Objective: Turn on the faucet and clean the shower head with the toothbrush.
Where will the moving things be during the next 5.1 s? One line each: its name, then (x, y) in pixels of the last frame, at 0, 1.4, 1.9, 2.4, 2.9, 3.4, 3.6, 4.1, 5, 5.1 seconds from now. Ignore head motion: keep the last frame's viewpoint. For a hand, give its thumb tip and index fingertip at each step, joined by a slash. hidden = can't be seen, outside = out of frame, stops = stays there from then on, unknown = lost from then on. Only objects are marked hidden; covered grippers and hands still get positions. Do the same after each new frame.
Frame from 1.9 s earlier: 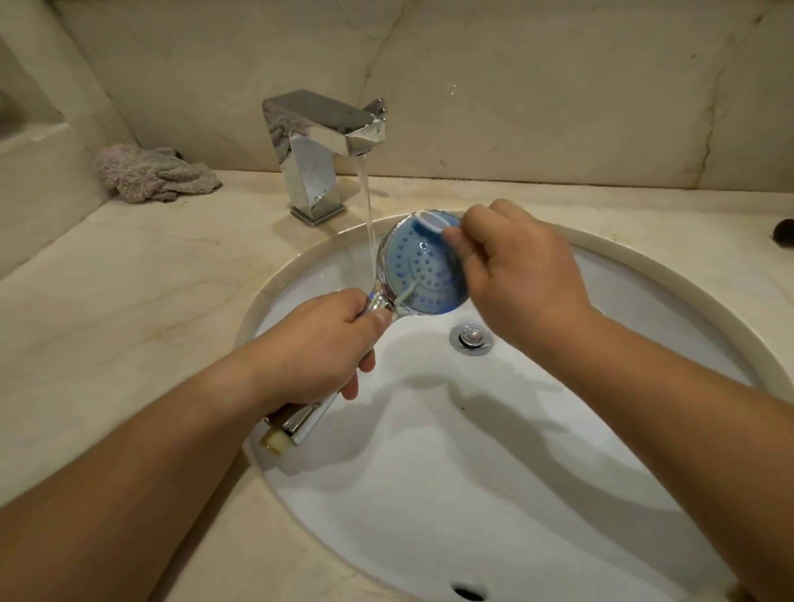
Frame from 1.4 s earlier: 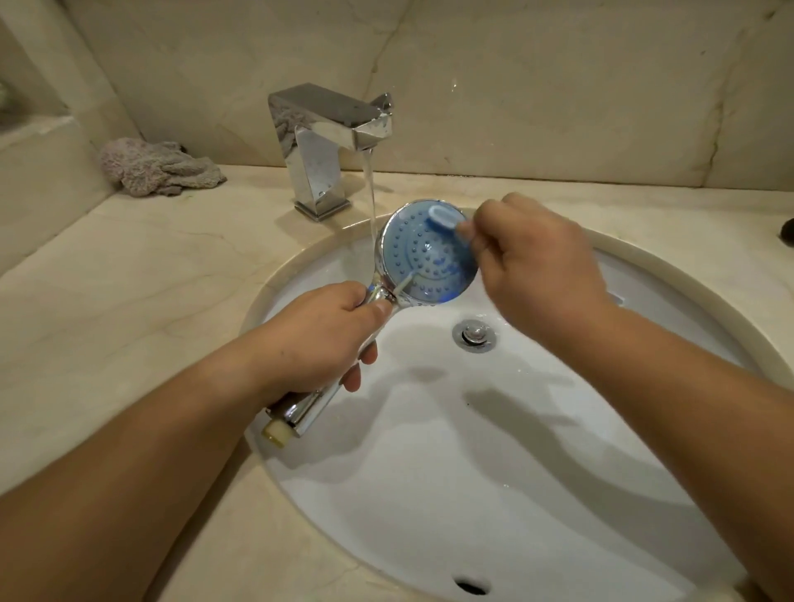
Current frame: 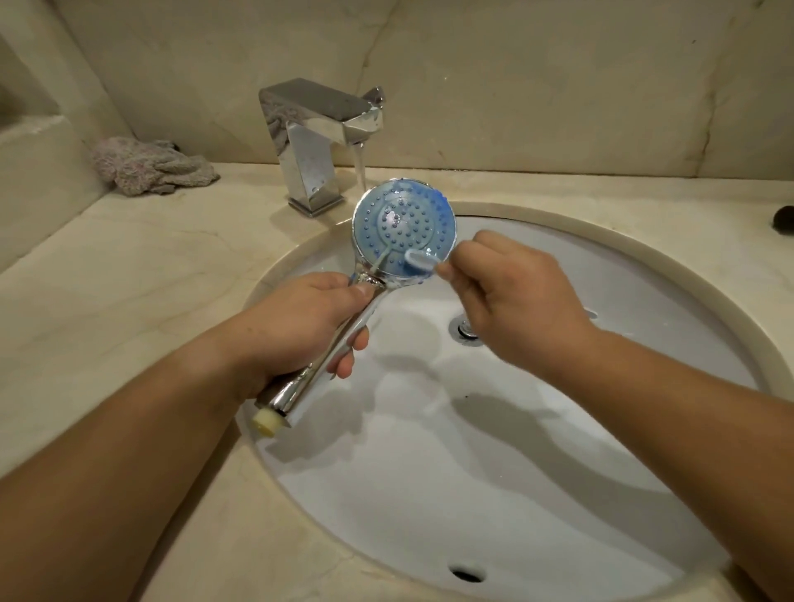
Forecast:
chrome shower head with blue face: (375, 267) (387, 275) (390, 279) (388, 279) (383, 272) (379, 270) (377, 266) (376, 264) (380, 267) (381, 269)
blue and white toothbrush: (424, 261) (462, 200) (433, 210) (432, 215) (430, 231) (432, 242) (438, 232) (464, 220) (448, 233) (469, 204)
left hand: (365, 283)/(363, 313) (380, 288)/(366, 324) (389, 290)/(370, 326) (385, 290)/(369, 326) (380, 286)/(367, 321) stops
right hand: (450, 256)/(471, 276) (475, 207)/(494, 235) (450, 217)/(468, 239) (450, 225)/(469, 241) (449, 234)/(469, 253) (448, 251)/(467, 266) (455, 245)/(473, 259) (479, 228)/(498, 249) (474, 235)/(493, 258) (483, 216)/(500, 242)

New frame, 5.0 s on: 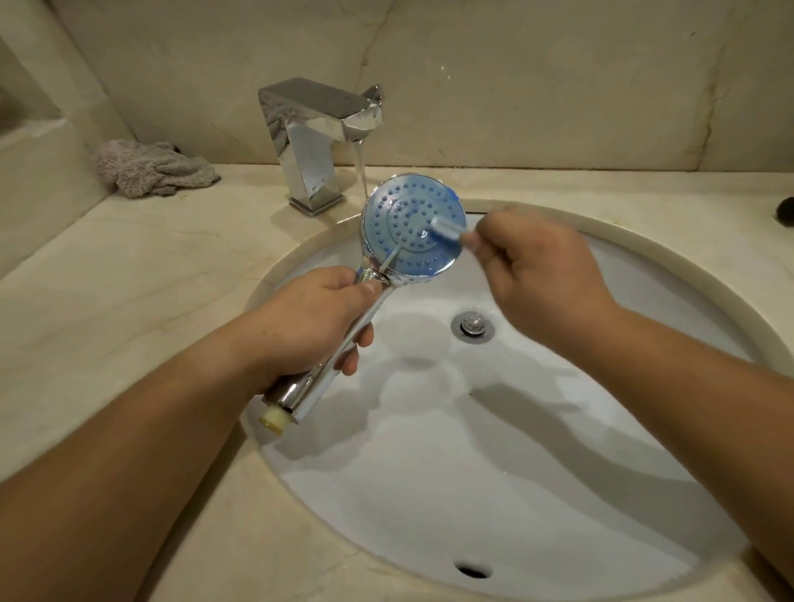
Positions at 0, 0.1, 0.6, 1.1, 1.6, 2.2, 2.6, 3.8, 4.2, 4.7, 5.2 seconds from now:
chrome shower head with blue face: (381, 264) (382, 267) (390, 273) (394, 280) (390, 281) (387, 272) (393, 282) (373, 257) (378, 259) (382, 263) (388, 271)
blue and white toothbrush: (449, 230) (469, 200) (457, 208) (436, 221) (412, 246) (417, 230) (415, 240) (438, 239) (459, 197) (470, 188) (459, 189)
left hand: (376, 281)/(371, 312) (378, 282)/(371, 315) (385, 288)/(369, 324) (389, 289)/(373, 325) (387, 289)/(370, 325) (385, 282)/(369, 317) (392, 290)/(374, 323) (366, 273)/(365, 302) (371, 275)/(366, 305) (378, 280)/(367, 314) (386, 283)/(370, 319)
right hand: (475, 231)/(495, 254) (484, 212)/(501, 238) (476, 213)/(494, 242) (455, 224)/(474, 246) (438, 247)/(455, 258) (441, 233)/(459, 245) (439, 240)/(459, 251) (463, 236)/(485, 255) (477, 209)/(496, 236) (489, 199)/(506, 227) (476, 196)/(494, 223)

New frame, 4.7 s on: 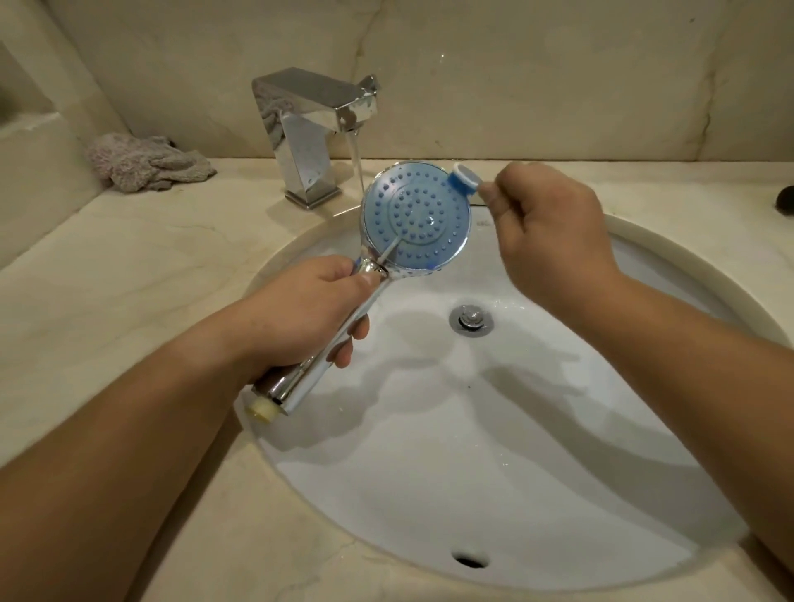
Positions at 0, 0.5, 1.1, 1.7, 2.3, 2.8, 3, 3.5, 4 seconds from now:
chrome shower head with blue face: (378, 254) (384, 262) (385, 274) (387, 264) (378, 263) (371, 254) (372, 249) (370, 250) (382, 254)
blue and white toothbrush: (466, 177) (455, 178) (402, 249) (431, 192) (428, 221) (433, 236) (455, 204) (430, 226) (483, 211)
right hand: (485, 188)/(503, 217) (472, 185)/(491, 212) (427, 243)/(449, 252) (454, 202)/(475, 220) (454, 224)/(469, 240) (457, 233)/(477, 250) (472, 213)/(492, 235) (452, 225)/(474, 245) (488, 203)/(510, 227)

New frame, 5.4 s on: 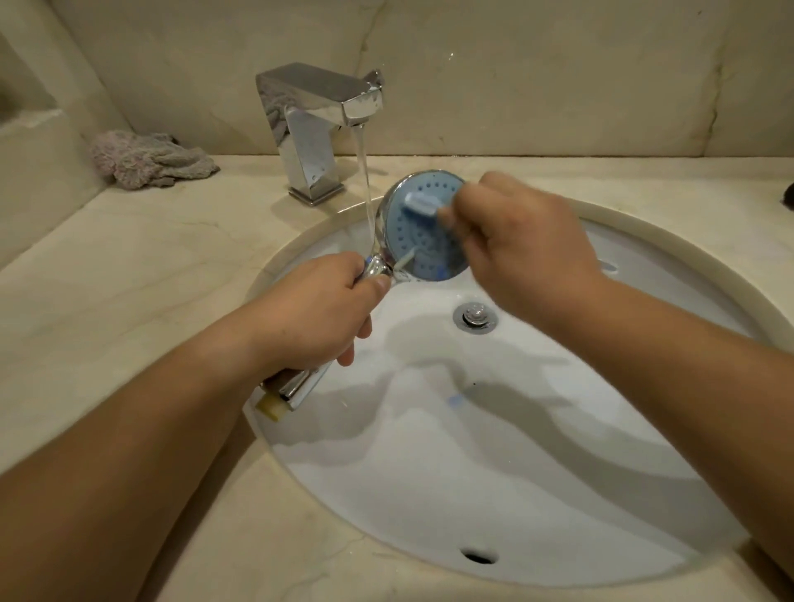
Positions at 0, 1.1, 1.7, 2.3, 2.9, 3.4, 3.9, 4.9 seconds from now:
chrome shower head with blue face: (388, 259) (390, 262) (380, 249) (378, 245) (385, 257) (392, 265) (385, 263) (374, 246)
blue and white toothbrush: (424, 205) (437, 207) (426, 227) (452, 203) (438, 211) (414, 224) (407, 238) (445, 213)
left hand: (386, 268)/(369, 304) (390, 274)/(370, 318) (373, 264)/(368, 296) (372, 261)/(367, 292) (384, 267)/(371, 305) (392, 272)/(374, 309) (386, 269)/(368, 306) (369, 263)/(367, 293)
right hand: (446, 213)/(468, 229) (459, 210)/(479, 231) (455, 230)/(469, 246) (473, 210)/(494, 235) (465, 209)/(483, 235) (445, 221)/(465, 238) (434, 237)/(454, 246) (472, 216)/(492, 237)

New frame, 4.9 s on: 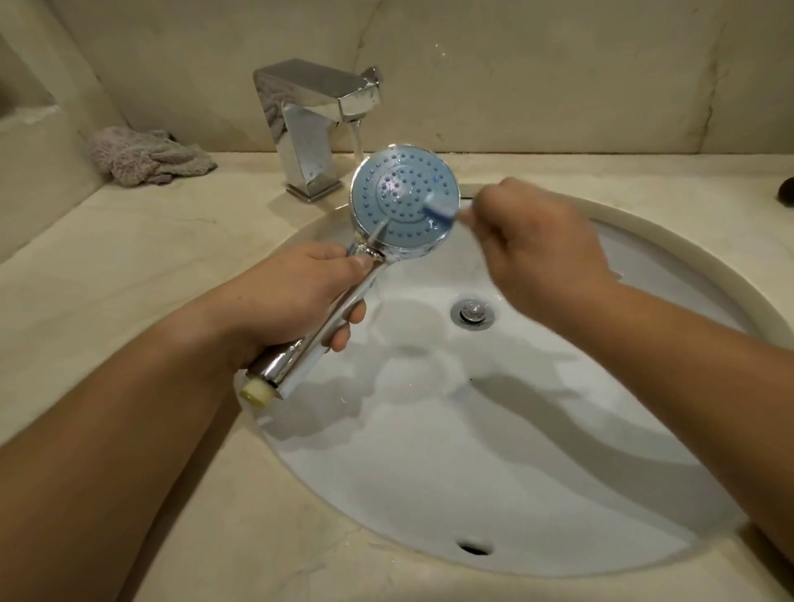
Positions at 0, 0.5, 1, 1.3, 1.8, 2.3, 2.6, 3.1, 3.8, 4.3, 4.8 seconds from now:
chrome shower head with blue face: (371, 242) (375, 243) (381, 251) (387, 265) (386, 263) (375, 257) (366, 248) (361, 246) (356, 240) (344, 246) (346, 246)
blue and white toothbrush: (442, 209) (463, 184) (464, 179) (438, 204) (414, 231) (408, 212) (382, 213) (392, 192) (380, 180) (381, 178) (389, 181)
left hand: (367, 259)/(364, 289) (369, 260)/(364, 292) (380, 265)/(364, 302) (387, 273)/(368, 309) (384, 270)/(367, 304) (370, 263)/(371, 290) (363, 258)/(369, 272) (356, 259)/(364, 257) (354, 242)/(355, 260) (342, 251)/(346, 266) (343, 249)/(346, 264)
right hand: (468, 212)/(488, 233) (478, 199)/(498, 224) (483, 190)/(501, 217) (458, 206)/(478, 229) (442, 229)/(457, 244) (426, 211)/(438, 222) (401, 225)/(408, 234) (408, 203)/(420, 212) (394, 190)/(411, 205) (395, 187)/(416, 204) (402, 193)/(421, 212)

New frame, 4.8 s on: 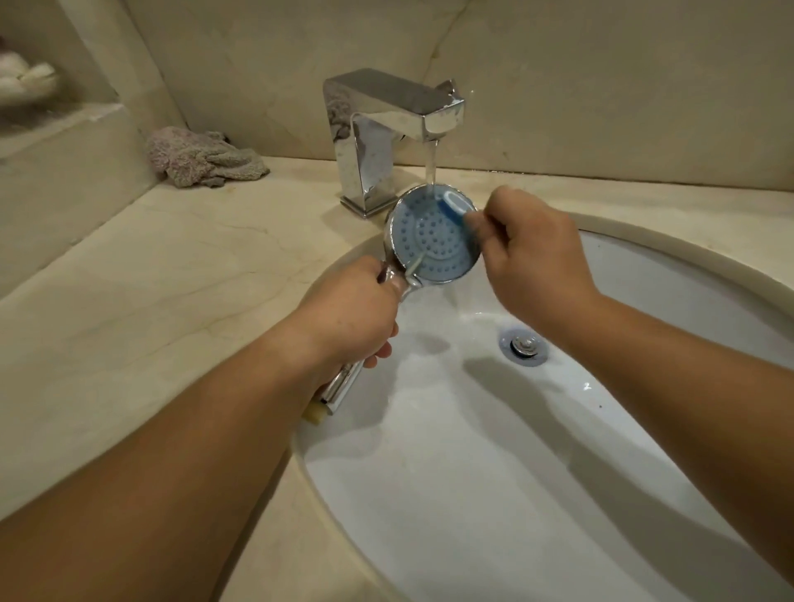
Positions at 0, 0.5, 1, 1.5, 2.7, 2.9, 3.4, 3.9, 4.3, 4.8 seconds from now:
blue and white toothbrush: (458, 204) (456, 215) (454, 226) (465, 210) (454, 206) (453, 206) (450, 196) (455, 194) (424, 213) (417, 214)
left hand: (399, 272)/(400, 287) (389, 263)/(402, 264) (383, 263)/(403, 271) (387, 262)/(403, 267) (396, 271)/(414, 263) (396, 273)/(415, 265) (391, 272)/(410, 261) (393, 269)/(411, 262) (400, 263)/(418, 263) (401, 259)/(418, 263)
right hand: (471, 218)/(490, 239) (474, 228)/(488, 249) (470, 238)/(483, 259) (483, 224)/(497, 248) (471, 220)/(477, 235) (478, 229)/(479, 241) (462, 221)/(473, 237) (472, 222)/(479, 235) (453, 238)/(453, 246) (450, 241)/(454, 248)

